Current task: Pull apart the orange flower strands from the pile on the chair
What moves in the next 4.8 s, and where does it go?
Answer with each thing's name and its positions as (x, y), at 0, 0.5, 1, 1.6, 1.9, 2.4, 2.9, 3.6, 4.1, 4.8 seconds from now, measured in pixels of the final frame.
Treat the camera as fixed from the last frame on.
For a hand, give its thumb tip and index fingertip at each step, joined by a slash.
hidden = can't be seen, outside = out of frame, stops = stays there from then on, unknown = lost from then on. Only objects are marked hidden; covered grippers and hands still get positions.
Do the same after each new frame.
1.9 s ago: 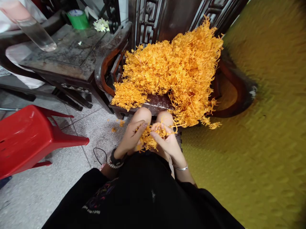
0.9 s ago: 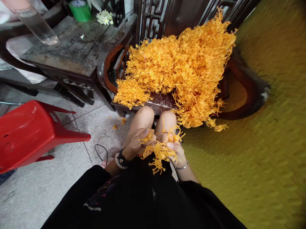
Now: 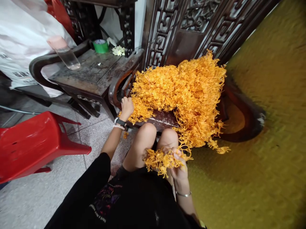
orange flower sprig: (163, 160) (158, 155) (158, 154) (160, 160) (160, 157) (160, 170) (159, 169) (142, 167) (150, 160) (157, 164)
left hand: (133, 101)/(133, 101) (142, 119)/(142, 116) (158, 153)/(160, 143) (160, 156)/(162, 151) (158, 149)/(158, 151) (165, 153)/(168, 145) (172, 159)/(166, 166) (143, 131)/(141, 145) (149, 134)/(148, 145) (161, 157)/(158, 156)
right hand: (173, 151)/(174, 157) (163, 146)/(164, 152) (174, 141)/(162, 136) (162, 149)/(162, 148) (179, 141)/(168, 143) (166, 154)/(165, 164) (169, 150)/(174, 164) (172, 148)/(166, 142) (193, 152)/(189, 154) (160, 151)/(161, 158)

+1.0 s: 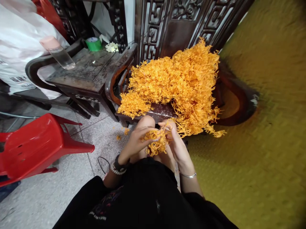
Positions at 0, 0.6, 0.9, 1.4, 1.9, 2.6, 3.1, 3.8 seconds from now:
orange flower sprig: (157, 141) (159, 145) (159, 144) (159, 155) (159, 154) (144, 154) (150, 148) (157, 151)
left hand: (157, 140)/(159, 131) (159, 141)/(161, 138) (157, 136)/(157, 139) (163, 138)/(166, 131) (170, 144)/(166, 151) (142, 121)/(141, 135) (148, 124)/(148, 135) (160, 143)/(158, 144)
right hand: (171, 126)/(160, 124) (160, 135)/(160, 135) (176, 127)/(166, 130) (164, 139)/(165, 149) (167, 135)/(173, 148) (171, 135)/(165, 130) (190, 136)/(186, 139) (159, 138)/(160, 145)

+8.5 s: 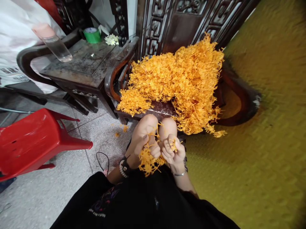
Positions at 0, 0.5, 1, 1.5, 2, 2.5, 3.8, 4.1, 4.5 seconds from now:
orange flower sprig: (149, 160) (145, 148) (146, 149) (151, 148) (153, 157) (151, 152) (148, 156) (142, 163) (144, 166)
left hand: (151, 129)/(152, 142) (142, 122)/(146, 132) (146, 133)/(149, 144) (154, 138)/(151, 138) (155, 144)/(150, 151) (152, 134)/(151, 141) (156, 147)/(152, 152) (154, 149)/(148, 156) (152, 147)/(145, 152)
right hand: (174, 140)/(170, 147) (162, 145)/(159, 148) (147, 144)/(150, 151) (161, 138)/(161, 146) (158, 143)/(161, 153) (169, 136)/(166, 141) (155, 144)/(156, 150) (155, 146)/(156, 151) (168, 138)/(171, 148)

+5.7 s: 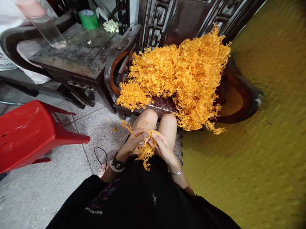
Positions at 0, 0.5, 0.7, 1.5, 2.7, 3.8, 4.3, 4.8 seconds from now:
orange flower sprig: (145, 149) (146, 152) (141, 156) (133, 148) (139, 149) (149, 145) (146, 143) (150, 142)
bare orange stem: hidden hidden hidden hidden hidden (202, 136) (217, 151) hidden
left hand: (150, 133)/(149, 140) (151, 138)/(145, 146) (141, 134)/(136, 144) (128, 126)/(127, 137) (133, 119)/(128, 131) (141, 113)/(145, 123) (131, 110)/(136, 119) (136, 107)/(142, 119)
right hand: (152, 133)/(149, 141) (153, 132)/(155, 143) (160, 126)/(163, 137) (129, 88)/(128, 85) (134, 102)/(130, 101) (238, 114)/(217, 126) (266, 140)/(239, 147) (174, 144)/(174, 149)

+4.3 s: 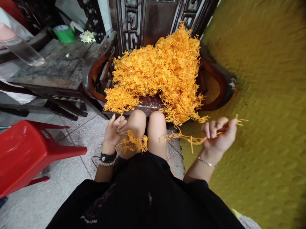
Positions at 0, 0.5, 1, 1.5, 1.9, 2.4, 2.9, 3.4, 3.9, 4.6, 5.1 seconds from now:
orange flower sprig: (134, 142) (136, 141) (138, 145) (139, 148) (142, 154) (154, 156) (146, 145) (144, 149) (141, 135) (142, 139) (143, 139)
left hand: (115, 114)/(120, 122) (118, 110)/(124, 120) (134, 117)/(134, 124) (144, 132)/(142, 138) (142, 127)/(137, 137) (136, 124)/(131, 136) (124, 126)/(126, 125) (124, 125)/(135, 132) (130, 131)/(140, 130) (142, 134)/(142, 131) (141, 137)/(138, 134)
right hand: (235, 119)/(217, 131) (166, 140)/(167, 144) (138, 138)/(138, 136) (140, 138)/(142, 141) (141, 138)/(145, 142) (155, 133)/(158, 141) (150, 128)/(152, 137) (151, 135)/(156, 140) (144, 140)/(152, 147) (143, 133)/(143, 131) (142, 132)/(140, 132)

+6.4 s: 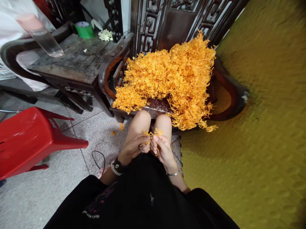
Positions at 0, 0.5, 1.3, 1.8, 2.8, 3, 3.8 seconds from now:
orange flower sprig: (150, 139) (150, 149) (151, 143) (148, 146) (147, 157) (146, 149) (146, 143)
left hand: (149, 137)/(144, 145) (142, 132)/(135, 143) (152, 136)/(151, 141) (150, 135)/(149, 141) (140, 135)/(139, 145) (139, 130)/(137, 140) (147, 141)/(142, 144)
right hand: (154, 135)/(154, 147) (167, 131)/(169, 143) (154, 132)/(158, 144) (152, 136)/(154, 144) (165, 142)/(162, 151) (150, 142)/(156, 150) (139, 147)/(149, 149)

